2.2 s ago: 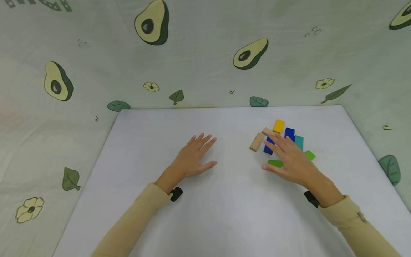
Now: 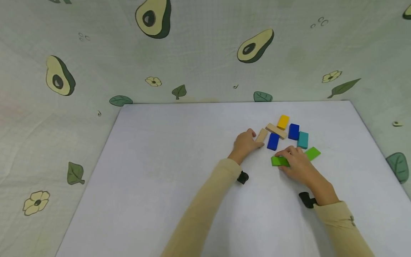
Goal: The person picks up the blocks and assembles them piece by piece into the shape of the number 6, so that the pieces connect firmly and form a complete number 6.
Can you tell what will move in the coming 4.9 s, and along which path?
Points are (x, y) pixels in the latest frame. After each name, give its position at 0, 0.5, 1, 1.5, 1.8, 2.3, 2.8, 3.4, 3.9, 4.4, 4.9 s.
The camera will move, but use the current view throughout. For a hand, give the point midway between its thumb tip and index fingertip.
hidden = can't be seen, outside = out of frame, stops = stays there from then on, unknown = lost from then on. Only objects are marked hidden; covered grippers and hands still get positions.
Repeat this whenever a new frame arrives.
natural wooden block: (261, 138) (261, 137) (259, 136) (259, 135) (257, 134) (246, 135) (227, 135) (210, 138) (205, 136) stops
green block: (281, 161) (281, 162) (280, 160) (279, 159) (278, 157) (269, 152) (256, 145) (241, 138) (234, 131) (227, 126) (223, 123)
left hand: (262, 141) (261, 144) (260, 143) (259, 142) (257, 142) (244, 142) (224, 142) (207, 142) (202, 141) stops
right hand: (282, 163) (281, 163) (281, 163) (280, 160) (278, 158) (271, 153) (257, 146) (245, 136) (236, 127) (229, 122) (227, 120)

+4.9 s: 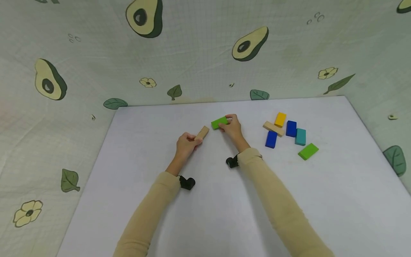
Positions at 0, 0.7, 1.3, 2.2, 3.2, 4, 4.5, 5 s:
left hand: (199, 140) (200, 139) (204, 135) stops
right hand: (224, 120) (220, 118) (220, 116) (220, 116) (226, 115) (250, 126) (265, 130) (275, 135)

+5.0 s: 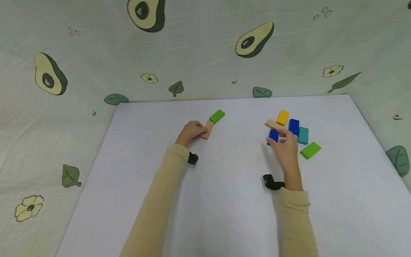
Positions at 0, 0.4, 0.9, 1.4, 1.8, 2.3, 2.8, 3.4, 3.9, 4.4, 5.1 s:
dark blue block: (273, 137) (273, 137) (273, 137) (273, 138) (273, 137) (273, 138) (270, 137) (250, 141) (234, 149) (218, 153) (207, 150)
right hand: (277, 133) (279, 138) (278, 139) (278, 141) (279, 141) (280, 141) (277, 140) (257, 144) (240, 151) (221, 156) (212, 157)

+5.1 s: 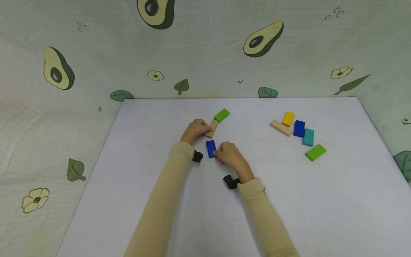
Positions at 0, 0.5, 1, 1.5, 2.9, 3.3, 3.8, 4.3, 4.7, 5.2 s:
right hand: (217, 156) (216, 154) (216, 153) (216, 153) (231, 145) (254, 141) (285, 140) (314, 142) (322, 146) (325, 151)

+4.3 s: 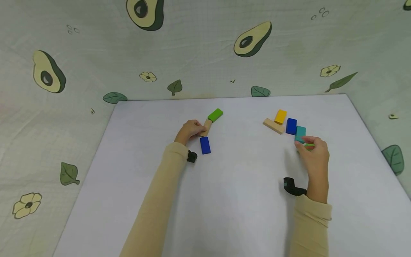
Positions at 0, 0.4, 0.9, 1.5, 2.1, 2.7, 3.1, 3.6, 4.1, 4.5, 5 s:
green block: (309, 147) (309, 147) (308, 149) (307, 149) (307, 149) (307, 148) (304, 145) (295, 140) (273, 139) (259, 142) (244, 148)
right hand: (305, 140) (313, 143) (316, 148) (315, 149) (314, 149) (314, 148) (312, 145) (300, 140) (278, 138) (264, 139) (248, 145)

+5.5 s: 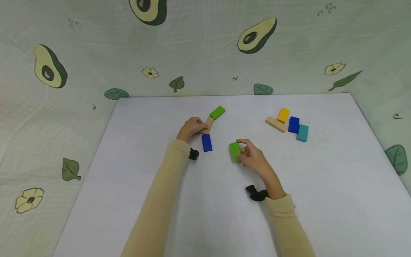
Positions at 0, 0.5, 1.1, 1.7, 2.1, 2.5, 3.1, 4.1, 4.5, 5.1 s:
green block: (236, 152) (228, 158) (223, 159) (217, 163) (215, 161) (214, 161) stops
right hand: (239, 150) (230, 156) (224, 158) (220, 162) (218, 161) (216, 161) (216, 159) (214, 159) (217, 157) (253, 137)

